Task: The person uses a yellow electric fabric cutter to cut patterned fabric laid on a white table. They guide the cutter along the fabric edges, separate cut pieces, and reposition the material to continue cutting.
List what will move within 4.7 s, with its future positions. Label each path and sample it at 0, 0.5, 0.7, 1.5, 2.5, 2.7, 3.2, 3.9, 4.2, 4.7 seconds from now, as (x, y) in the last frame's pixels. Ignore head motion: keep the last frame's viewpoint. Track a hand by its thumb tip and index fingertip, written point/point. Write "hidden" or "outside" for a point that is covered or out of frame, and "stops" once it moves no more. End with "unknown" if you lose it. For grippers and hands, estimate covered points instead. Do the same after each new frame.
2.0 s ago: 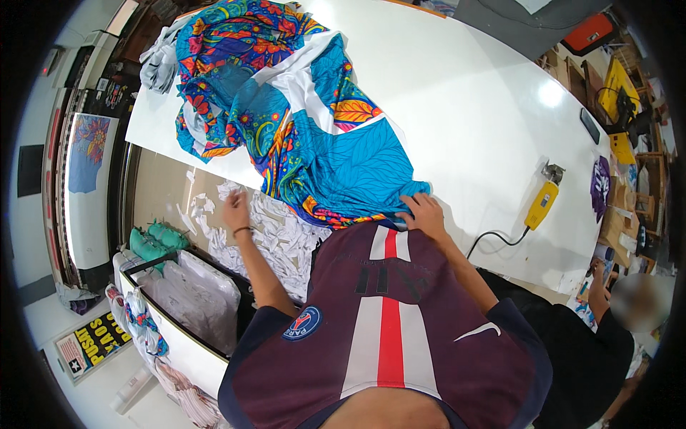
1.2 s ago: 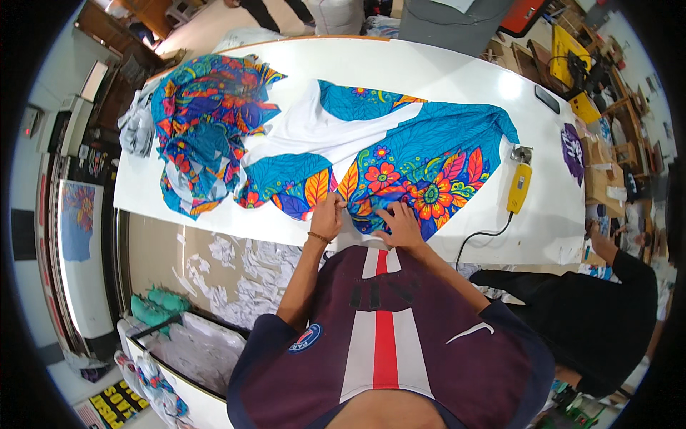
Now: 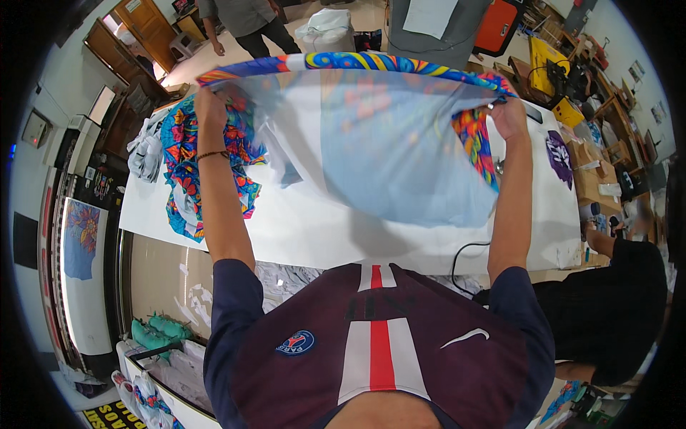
yellow electric fabric cutter: (501, 168) (501, 168) (501, 168) (515, 178) (503, 204) (485, 197) (474, 196) (429, 274) (426, 275) (421, 267)
large teal floral fabric panel: (402, 139) (418, 136) (411, 135) (419, 156) stops
white fabric with floral sleeve prints: (279, 129) (259, 159) (283, 159) (312, 171) (314, 173) (310, 166) (313, 180) (323, 186) (322, 186) (316, 186)
left hand: (230, 90)/(220, 86) (190, 213)/(184, 197) (247, 251)/(250, 225) (324, 239)/(318, 225) (327, 255)/(305, 221) (334, 259)/(307, 218) (352, 272)/(320, 232) (348, 254)/(330, 220) (347, 252)/(331, 222) (344, 249)/(332, 226)
right hand: (499, 84)/(488, 72) (543, 156)/(540, 143) (524, 177)/(520, 163) (510, 192)/(524, 189) (491, 212)/(492, 208) (464, 205)/(474, 196) (470, 213)/(484, 200) (434, 306)/(447, 284) (432, 307)/(447, 283) (429, 295)/(445, 278)

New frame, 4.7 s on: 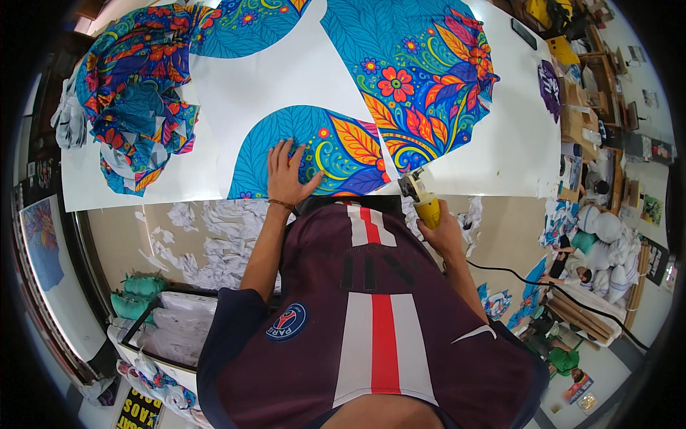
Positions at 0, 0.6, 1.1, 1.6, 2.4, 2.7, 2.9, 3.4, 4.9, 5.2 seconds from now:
yellow electric fabric cutter: (424, 205) (419, 187) (404, 150) (389, 108) (357, 42) (349, 29) (348, 29) (410, 88) (421, 162) (403, 139)
white fabric with floral sleeve prints: (279, 97) (276, 97) (276, 97) (272, 90) (272, 86) (270, 85) (273, 85) (255, 66) (290, 107) (287, 110)
left hand: (320, 172)/(303, 146) (316, 170)/(305, 149) (316, 169)/(304, 151) (318, 170)/(306, 152) (321, 171)/(307, 153) (323, 170)/(307, 153) (320, 168)/(311, 158) (237, 82)/(220, 80) (347, 133)/(339, 128) (336, 137)/(326, 136)
right hand: (419, 222)/(435, 203) (415, 205)/(430, 188) (401, 167)/(418, 150) (385, 123)/(405, 99) (352, 57)/(371, 43) (346, 42)/(363, 33) (345, 43)/(355, 38) (400, 93)/(402, 88) (413, 178)/(430, 168) (395, 157)/(418, 144)

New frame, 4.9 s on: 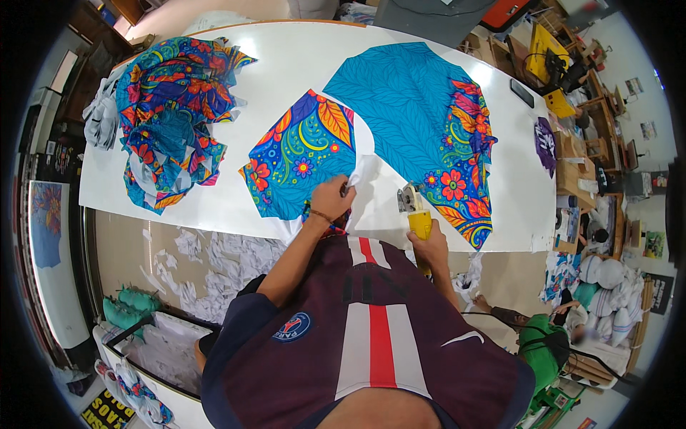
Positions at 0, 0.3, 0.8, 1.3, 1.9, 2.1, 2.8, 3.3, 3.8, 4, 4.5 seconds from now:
yellow electric fabric cutter: (418, 220) (403, 198) (394, 178) (397, 168) (397, 141) (393, 129) (355, 96) (349, 92) (471, 168) (484, 189) (477, 209)
large teal floral fabric panel: (418, 123) (418, 123) (418, 123) (418, 123) (418, 123) (418, 123) (418, 123) (418, 123) (418, 123) (412, 117) (318, 149)
white fabric with floral sleeve prints: (305, 161) (296, 164) (292, 163) (291, 157) (295, 148) (299, 147) (298, 146) (275, 132) (249, 127) stops
left hand: (353, 190)/(346, 185) (343, 193)/(335, 191) (346, 197)/(337, 192) (347, 198)/(338, 192) (346, 201)/(337, 195) (346, 203)/(337, 197) (346, 203)/(338, 197) (295, 180)/(285, 168) (365, 145)/(365, 129) (420, 203)/(428, 186) (241, 113)/(237, 112)
right hand: (410, 234)/(427, 225) (395, 214)/(416, 203) (386, 188)/(407, 180) (391, 180)/(410, 168) (396, 156)/(409, 134) (394, 145)/(402, 119) (360, 108)/(363, 85) (346, 104)/(353, 95) (462, 170)/(464, 165) (478, 189)/(479, 185) (470, 206)/(472, 207)

